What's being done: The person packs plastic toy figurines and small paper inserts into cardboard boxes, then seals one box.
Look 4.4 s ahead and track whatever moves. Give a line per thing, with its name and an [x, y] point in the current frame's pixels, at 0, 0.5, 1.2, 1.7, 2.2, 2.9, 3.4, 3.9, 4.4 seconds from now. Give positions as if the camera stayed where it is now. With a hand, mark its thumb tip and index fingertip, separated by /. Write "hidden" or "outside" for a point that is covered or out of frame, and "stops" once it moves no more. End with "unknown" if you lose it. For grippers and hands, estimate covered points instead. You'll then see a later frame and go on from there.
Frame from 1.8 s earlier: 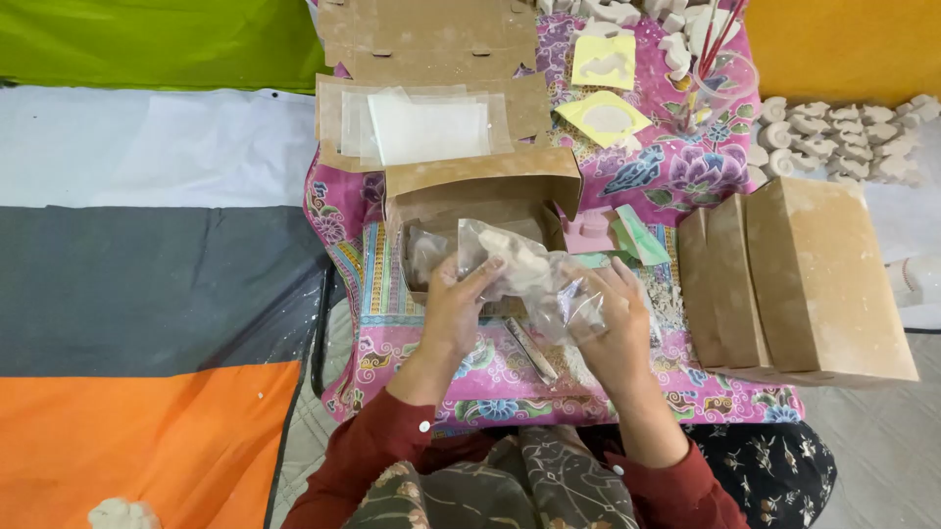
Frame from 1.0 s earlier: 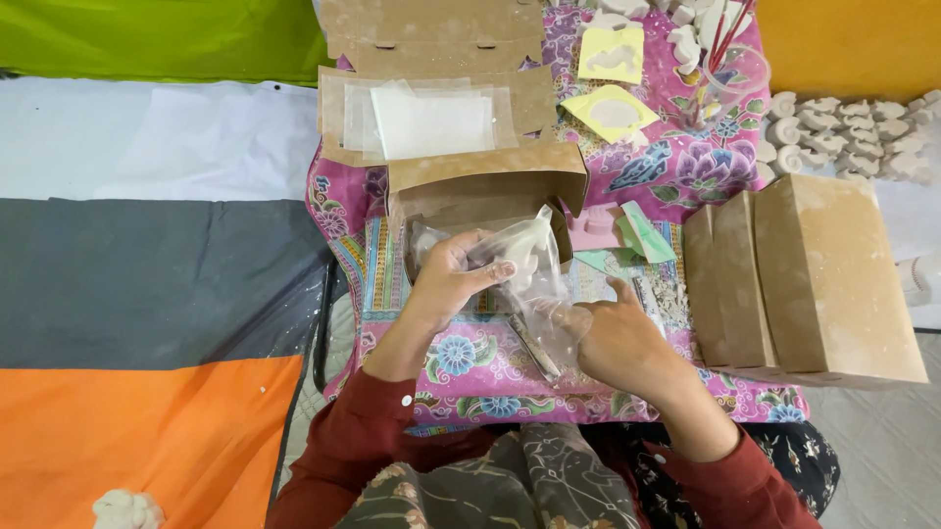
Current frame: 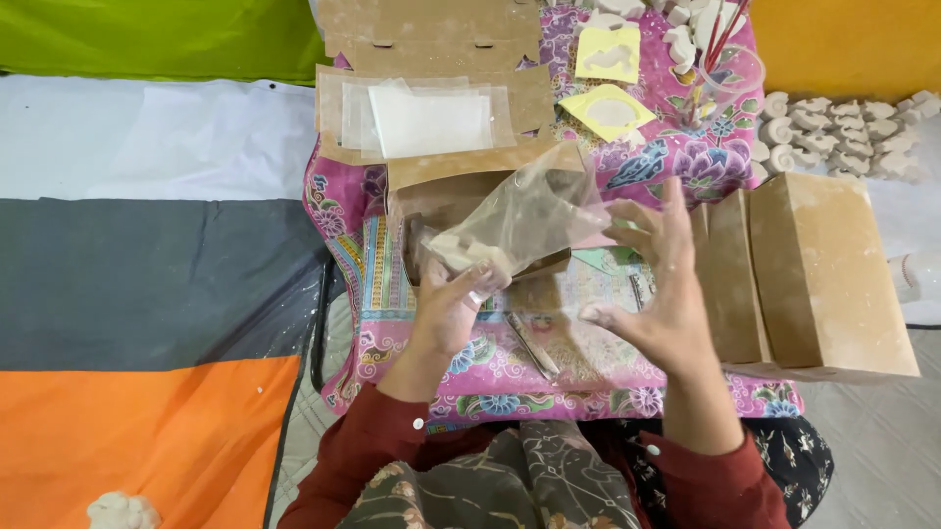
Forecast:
clear plastic bag with white figurine: [507, 231] [515, 246] [521, 263] [527, 210] [459, 66] [434, 91] [439, 97] [441, 91] [439, 87]
left hand: [489, 267]/[470, 243] [458, 259]/[466, 249] [451, 264]/[453, 261] [459, 238]/[478, 225] [450, 101]/[446, 89] [416, 124]/[424, 104] [424, 146]/[425, 137] [424, 121]/[419, 116] [420, 119]/[425, 109]
right hand: [590, 315]/[678, 176] [600, 296]/[604, 225] [592, 226]/[589, 220] [544, 224]/[544, 212] [452, 56]/[463, 66] [469, 115]/[459, 100] [492, 137]/[467, 128] [483, 109]/[479, 105] [472, 117]/[482, 94]

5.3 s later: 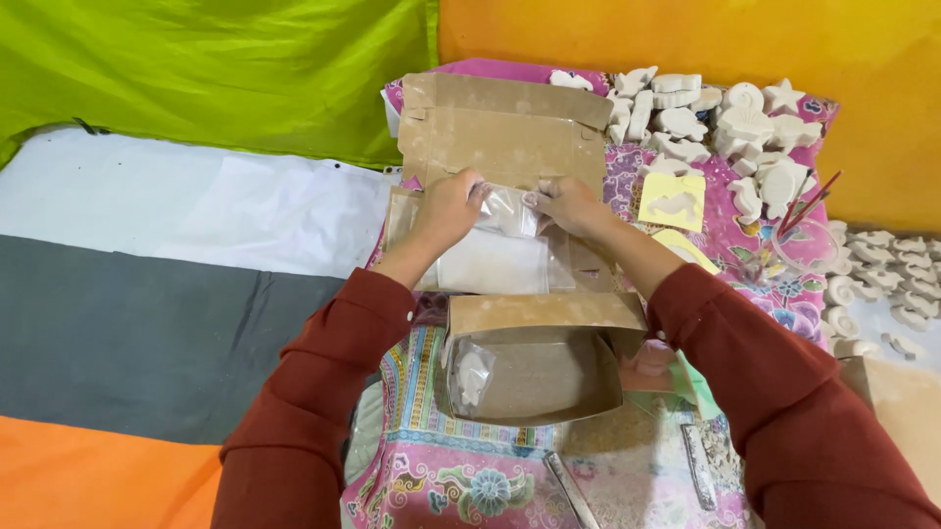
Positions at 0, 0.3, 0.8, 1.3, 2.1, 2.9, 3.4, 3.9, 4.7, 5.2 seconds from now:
clear plastic bag with white figurine: [504, 210] [507, 208] [503, 214] [506, 223] [561, 350] [506, 377] [504, 376] [496, 371] [502, 377] [502, 377]
left hand: [489, 188]/[484, 188] [482, 184]/[480, 187] [492, 214]/[487, 199] [492, 243]/[485, 212] [577, 401]/[575, 402] [461, 414]/[456, 389] [472, 418]/[465, 394] [469, 413]/[463, 392] [463, 408]/[458, 392] [463, 407]/[460, 392]
right hand: [528, 196]/[527, 210] [527, 192]/[524, 202] [517, 204]/[521, 197] [521, 211]/[518, 207] [577, 374]/[583, 348] [506, 374]/[509, 374] [518, 384]/[521, 364] [516, 382]/[513, 363] [707, 96]/[738, 67] [725, 128]/[733, 112]

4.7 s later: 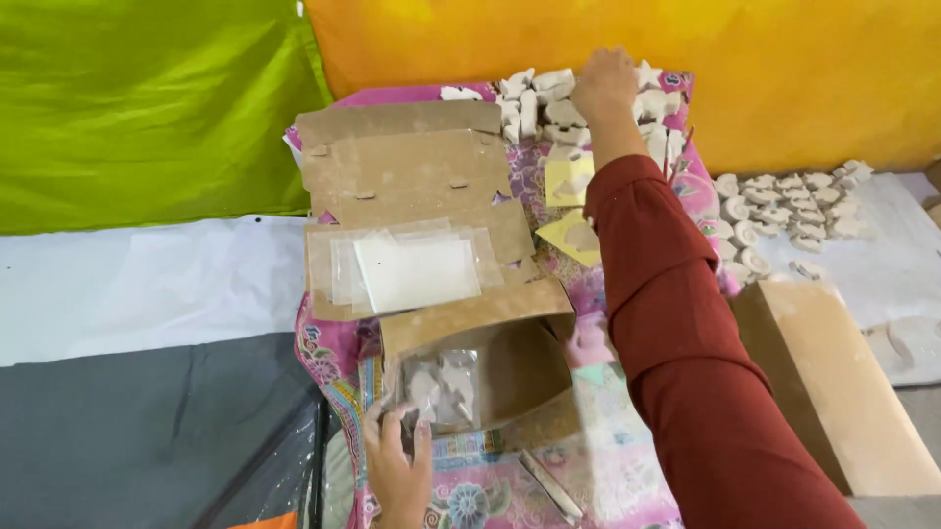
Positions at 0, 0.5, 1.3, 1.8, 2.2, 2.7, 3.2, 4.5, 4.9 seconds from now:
white plaster seashell figurine: [609, 94] [620, 102] [513, 458] [560, 415] [599, 393] [611, 418] [602, 413] [574, 424] [567, 422]
small metal scraping knife: [658, 421] [658, 421] [658, 421] [653, 407] [646, 408] [654, 417] [646, 429] [612, 429] [597, 456]
left hand: [425, 425]/[417, 410] [424, 424]/[419, 409] [494, 479]/[497, 437] [562, 429]/[557, 409] [598, 398]/[595, 381] [609, 421]/[608, 402] [604, 416]/[603, 385] [543, 386]/[595, 383] [519, 389]/[588, 383]
right hand: [578, 84]/[597, 54] [603, 109]/[606, 94] [518, 485]/[517, 436] [657, 420]/[668, 406] [646, 423]/[658, 411] [643, 415]/[649, 399] [630, 426]/[639, 411] [604, 438]/[603, 431] [584, 455]/[584, 444]

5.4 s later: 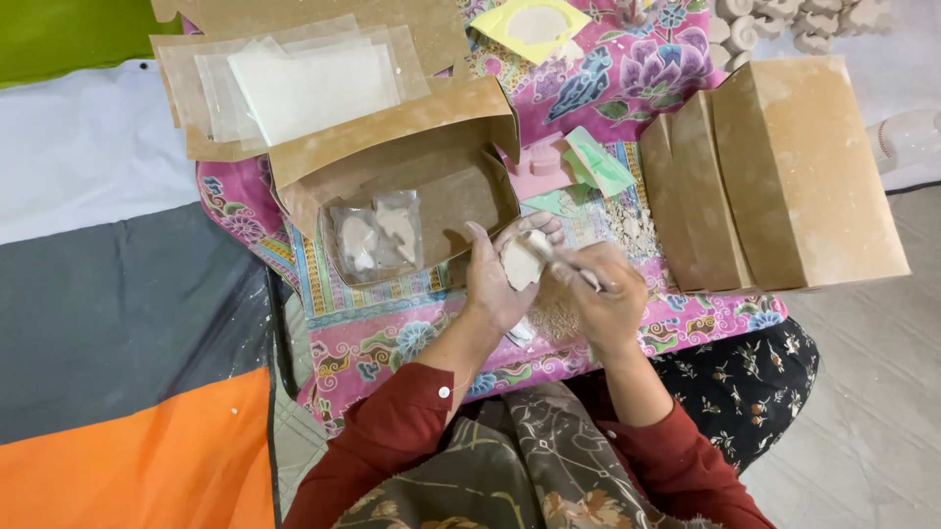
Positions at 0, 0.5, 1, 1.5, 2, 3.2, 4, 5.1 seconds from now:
small metal scraping knife: [566, 264] [545, 275] [556, 261] [539, 265] [545, 280] [536, 271] [535, 256] [532, 276]
left hand: [464, 222]/[542, 214] [464, 225]/[543, 220] [458, 226]/[538, 226] [456, 221]/[528, 221] [445, 223]/[538, 219] [444, 230]/[532, 222] [452, 232]/[520, 235] [454, 220]/[532, 221]
right hand: [549, 267]/[551, 258] [532, 282]/[533, 266] [547, 266]/[546, 251] [529, 273]/[526, 257] [534, 277]/[533, 263] [530, 281]/[529, 263] [528, 268]/[529, 252] [521, 280]/[520, 264]

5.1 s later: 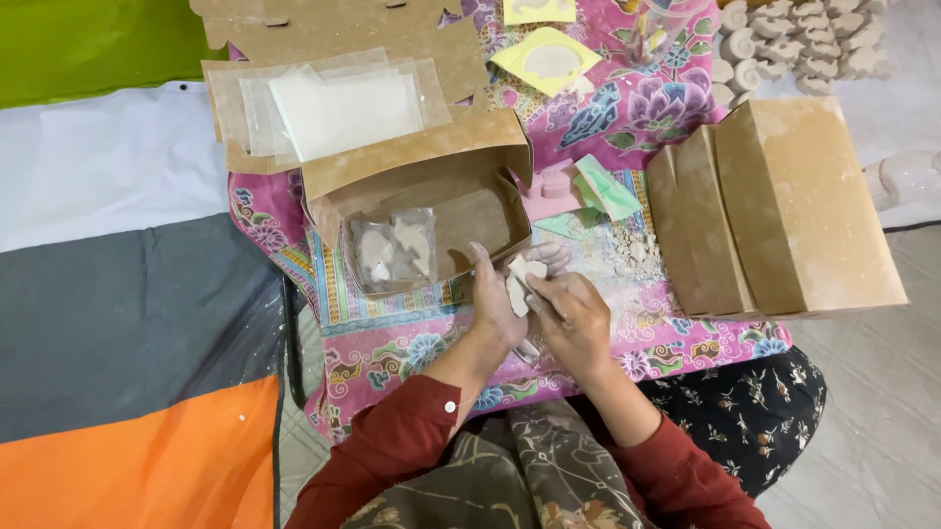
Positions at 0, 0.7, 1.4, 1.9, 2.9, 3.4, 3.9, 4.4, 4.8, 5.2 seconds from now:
white plaster seashell figurine: [523, 287] [529, 295] [535, 289] [532, 286] [536, 290] [534, 299] [537, 290] [538, 288] [538, 298] [539, 275]
small metal scraping knife: [541, 292] [557, 294] [530, 317] [526, 311] [531, 317] [551, 292] [537, 317] [533, 312] [596, 277] [573, 286]
left hand: [468, 238]/[541, 241] [468, 252]/[544, 261] [473, 248]/[549, 258] [473, 246]/[548, 252] [478, 245]/[549, 251] [479, 248]/[551, 251] [474, 249]/[548, 254] [477, 249]/[550, 253] [535, 267]/[549, 261] [539, 245]/[539, 240]
right hand: [530, 296]/[529, 281] [550, 298]/[552, 281] [528, 323]/[530, 305] [517, 318]/[515, 305] [522, 328]/[521, 310] [550, 298]/[545, 287] [532, 322]/[531, 307] [526, 318]/[524, 306] [592, 284]/[599, 264] [567, 284]/[567, 268]

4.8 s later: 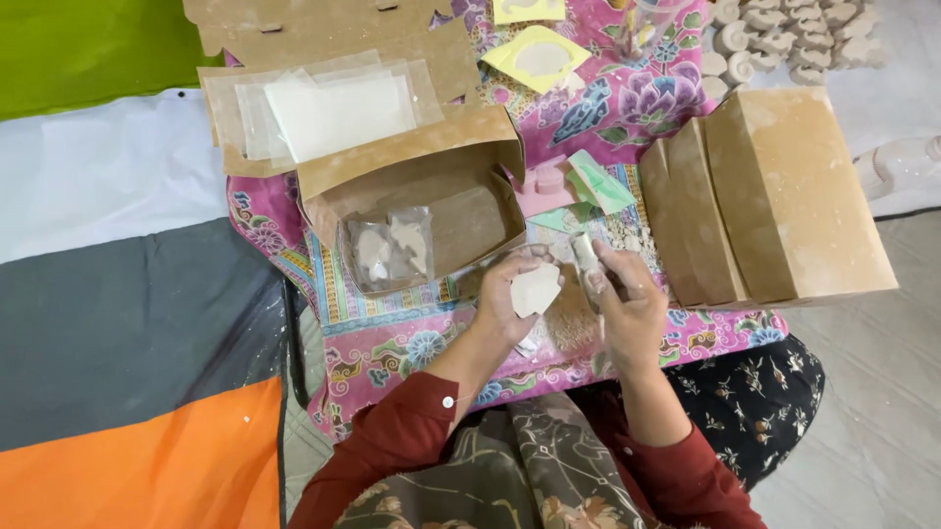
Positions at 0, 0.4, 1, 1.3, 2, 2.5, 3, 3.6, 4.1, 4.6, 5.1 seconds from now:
white plaster seashell figurine: [535, 289] [535, 267] [558, 259] [560, 252] [549, 245] [546, 246] [537, 241] [535, 236] [531, 233] [524, 237] [532, 240]
small metal scraping knife: [591, 267] [568, 277] [600, 255] [605, 248] [596, 248] [597, 248] [580, 257] [563, 267] [574, 254] [557, 294] [564, 271]
left hand: [531, 260]/[546, 253] [535, 237]/[535, 232] [560, 233]/[559, 223] [565, 227]/[563, 217] [556, 211]/[553, 204] [554, 211]/[550, 203] [551, 206]/[545, 202] [531, 204]/[529, 203] [525, 205]/[524, 208] [518, 204]/[518, 206] [529, 224]/[527, 217]
right hand: [587, 274]/[593, 255] [562, 274]/[562, 259] [601, 254]/[597, 244] [598, 252]/[600, 243] [584, 247]/[589, 236] [591, 246]/[590, 238] [577, 257]/[578, 245] [553, 265]/[553, 260] [567, 258]/[564, 252] [543, 282]/[543, 277] [561, 264]/[561, 262]

